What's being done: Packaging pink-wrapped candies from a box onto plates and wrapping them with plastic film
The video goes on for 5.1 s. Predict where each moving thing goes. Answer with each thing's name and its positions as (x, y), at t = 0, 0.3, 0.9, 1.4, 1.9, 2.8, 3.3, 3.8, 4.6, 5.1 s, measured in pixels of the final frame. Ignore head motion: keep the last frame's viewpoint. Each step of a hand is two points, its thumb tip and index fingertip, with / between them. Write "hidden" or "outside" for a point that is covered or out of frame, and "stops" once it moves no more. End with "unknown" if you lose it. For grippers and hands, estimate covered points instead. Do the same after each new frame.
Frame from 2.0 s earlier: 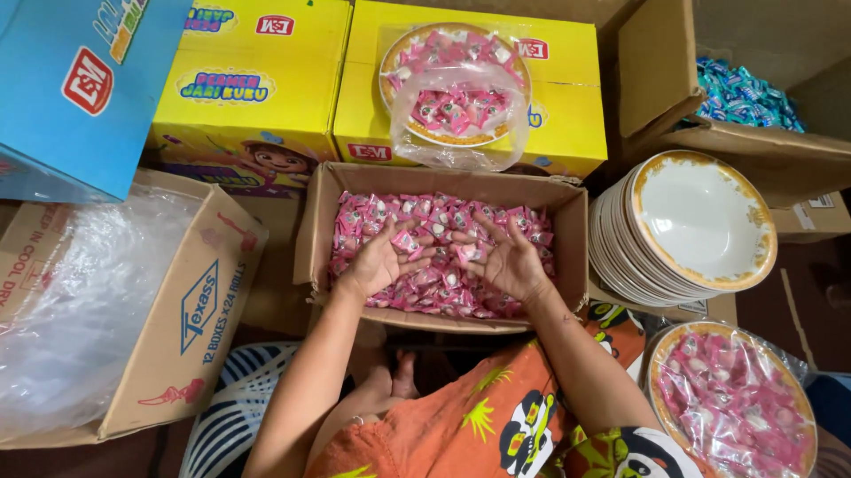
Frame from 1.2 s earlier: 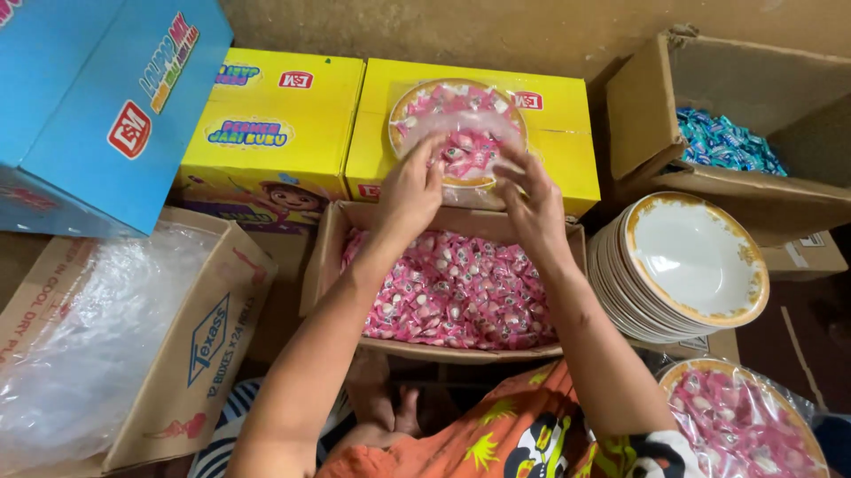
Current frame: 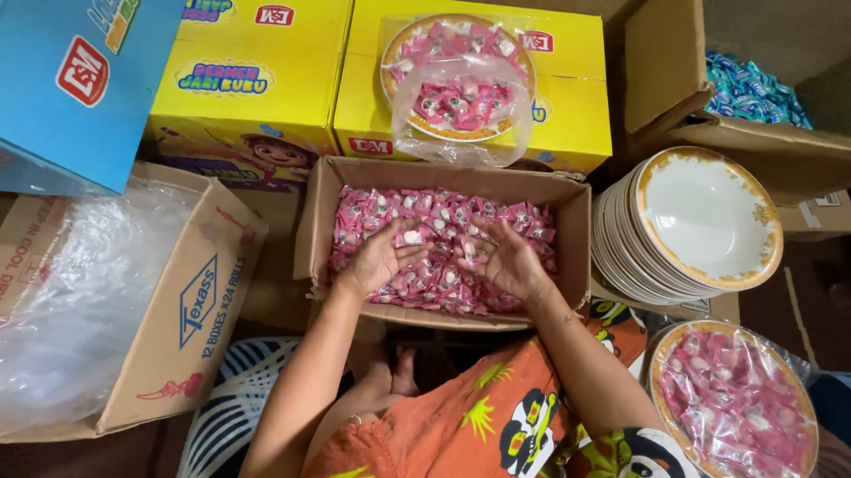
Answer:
left hand: (398, 215)/(416, 215) (410, 236)/(421, 222) (420, 201)/(430, 185) (421, 296)/(425, 282) (401, 226)/(402, 224) (456, 124)/(448, 95) (407, 296)/(420, 281) (408, 269)/(415, 241) (429, 205)/(440, 176) (406, 259)/(423, 244)
right hand: (502, 217)/(470, 218) (483, 249)/(472, 230) (504, 210)/(487, 191) (467, 297)/(460, 291) (509, 219)/(469, 221) (496, 127)/(498, 94) (476, 305)/(468, 290) (470, 270)/(468, 249) (508, 203)/(493, 173) (467, 265)/(460, 250)

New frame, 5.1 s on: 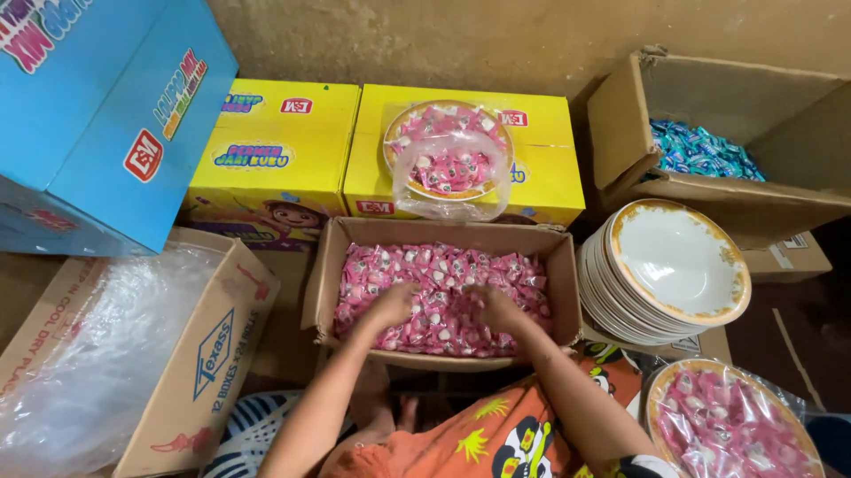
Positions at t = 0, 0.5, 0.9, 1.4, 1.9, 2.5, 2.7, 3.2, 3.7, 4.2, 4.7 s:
handful of pink candies: hidden hidden (390, 299) (418, 287) hidden hidden hidden hidden hidden hidden hidden
left hand: (408, 303)/(424, 289) (418, 331)/(415, 320) (385, 271)/(400, 274) (417, 289)/(432, 269) (409, 266)/(421, 255) (412, 338)/(411, 328) (409, 290)/(409, 284) (398, 272)/(407, 261) (418, 196)/(427, 158) (403, 342)/(419, 327) (421, 323)/(414, 322)
right hand: (465, 307)/(458, 294) (467, 329)/(463, 316) (505, 258)/(469, 270) (492, 280)/(471, 262) (477, 271)/(467, 259) (471, 331)/(465, 324) (474, 292)/(466, 289) (505, 264)/(473, 261) (489, 184)/(505, 146) (466, 340)/(465, 333) (468, 315)/(464, 317)

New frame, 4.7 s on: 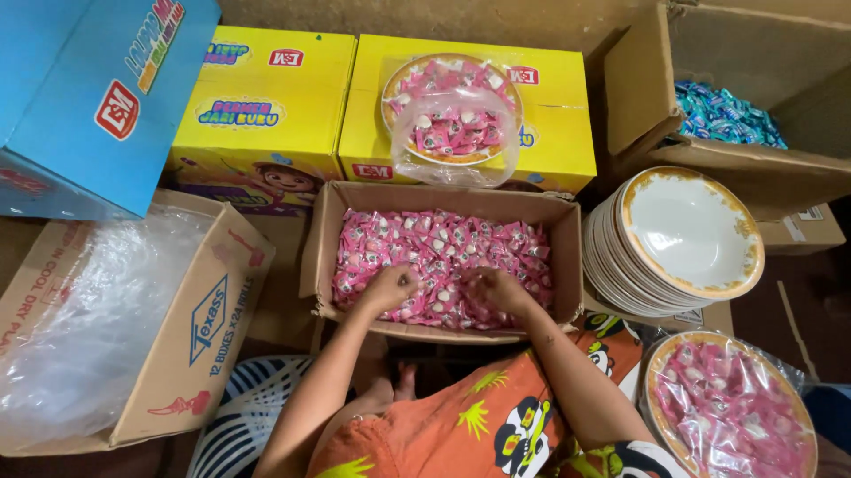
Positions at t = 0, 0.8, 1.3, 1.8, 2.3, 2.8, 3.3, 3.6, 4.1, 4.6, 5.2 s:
left hand: (422, 293)/(415, 292) (412, 259)/(425, 240) (415, 227)/(422, 208) (409, 308)/(413, 304) (403, 240)/(417, 249) (415, 263)/(425, 256) (431, 208)/(440, 192) (417, 264)/(417, 250) (407, 308)/(418, 294) (405, 307)/(416, 300) (396, 245)/(407, 235)
right hand: (470, 286)/(466, 288) (494, 261)/(470, 245) (502, 215)/(492, 204) (478, 305)/(465, 298) (518, 226)/(482, 230) (503, 251)/(491, 231) (450, 150)/(439, 134) (431, 135)/(432, 134) (467, 291)/(463, 283) (469, 298)/(466, 293) (507, 239)/(477, 234)

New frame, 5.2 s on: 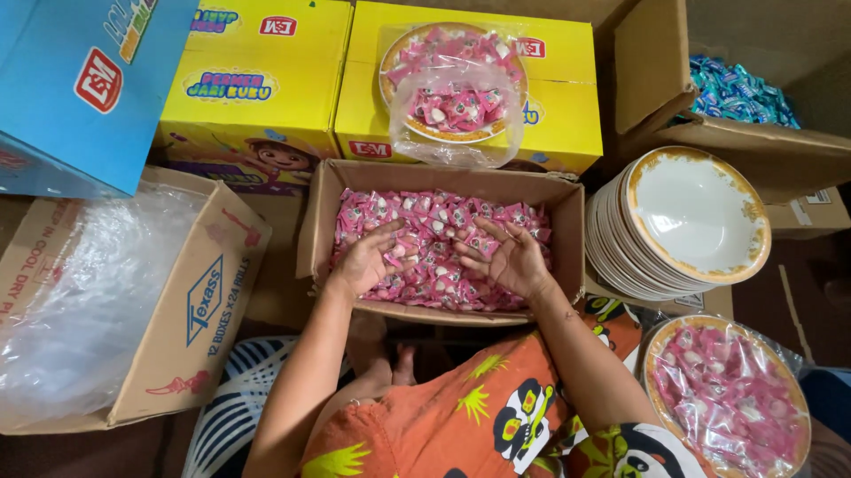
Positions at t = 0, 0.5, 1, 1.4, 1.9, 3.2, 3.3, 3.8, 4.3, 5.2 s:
clear plastic bag: (455, 98) (455, 98) (455, 98) (455, 98) (455, 98) (451, 86) (449, 99) (452, 104) (452, 104) (452, 122)
handful of pink candies: (398, 250) (430, 177) hidden hidden hidden hidden hidden hidden hidden hidden
handful of pink candies: (479, 244) (475, 169) hidden hidden hidden hidden hidden hidden hidden hidden
left hand: (392, 233)/(403, 222) (431, 193)/(439, 150) (403, 274)/(418, 256) (400, 301)/(414, 285) (390, 227)/(402, 223) (402, 129)/(397, 90) (404, 135)/(397, 96) (390, 134)/(393, 97) (363, 148)/(368, 123) (371, 203)/(376, 192)
right hand: (506, 227)/(474, 222) (498, 174)/(490, 149) (472, 286)/(466, 265) (473, 294)/(464, 286) (505, 219)/(471, 228) (437, 130)/(438, 132) (442, 148)/(444, 144) (525, 132)/(512, 120) (532, 152)/(536, 146) (526, 201)/(524, 193)

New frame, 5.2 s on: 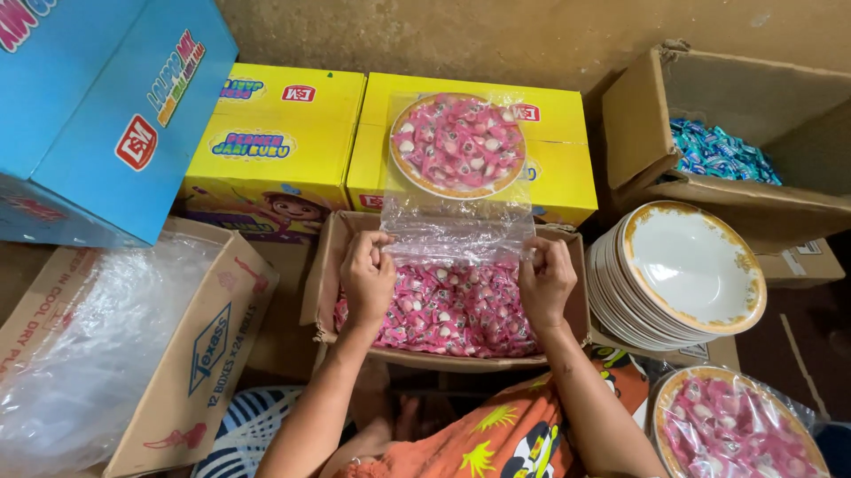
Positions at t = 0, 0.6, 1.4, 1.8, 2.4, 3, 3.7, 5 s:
gold-rimmed white plate: (457, 146) (457, 146) (457, 146) (457, 146) (457, 146) (457, 146) (457, 146) (464, 209)
clear plastic bag: (457, 179) (455, 185) (455, 194) (452, 197) (451, 199) (452, 201) (450, 205) (467, 205)
left hand: (381, 253)/(386, 243) (381, 266)/(381, 252) (372, 277)/(381, 271) (364, 283)/(369, 279) (365, 280)/(368, 276) (363, 291)/(368, 288) (368, 295)/(385, 291) (431, 256)/(395, 221)
right hand: (529, 252)/(527, 245) (527, 273)/(525, 268) (533, 284)/(533, 284) (533, 289)/(531, 287) (529, 291)/(525, 289) (530, 297)/(524, 292) (517, 302)/(511, 300) (522, 217)/(514, 209)

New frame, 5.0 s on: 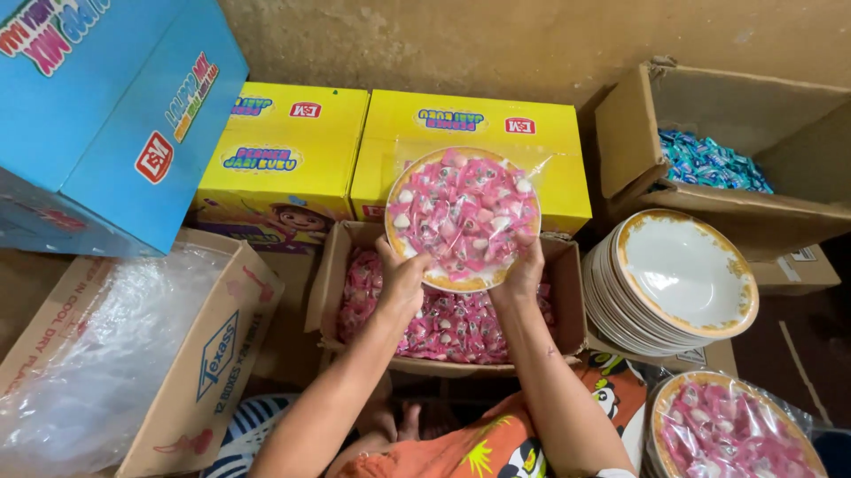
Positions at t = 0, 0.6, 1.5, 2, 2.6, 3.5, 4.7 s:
gold-rimmed white plate: (463, 219) (485, 243) (500, 304) (700, 323) (825, 471) (805, 471) (805, 471)
clear plastic bag: (465, 215) (492, 233) (507, 303) (725, 326) (837, 470) (810, 468) (810, 468)
gold-rimmed white plate: (686, 272) (686, 272) (686, 272) (686, 272) (686, 272) (676, 267) (551, 161)
left hand: (432, 264)/(397, 232) (389, 218)/(417, 207) (440, 272)/(441, 239) (642, 233)/(644, 255) (725, 373)/(743, 392) (666, 270)/(655, 266) (490, 188)/(498, 158)
right hand: (518, 226)/(511, 219) (555, 274)/(535, 236) (567, 283)/(558, 240) (736, 306)/(706, 294) outside/(829, 445) outside (610, 200)/(633, 187)

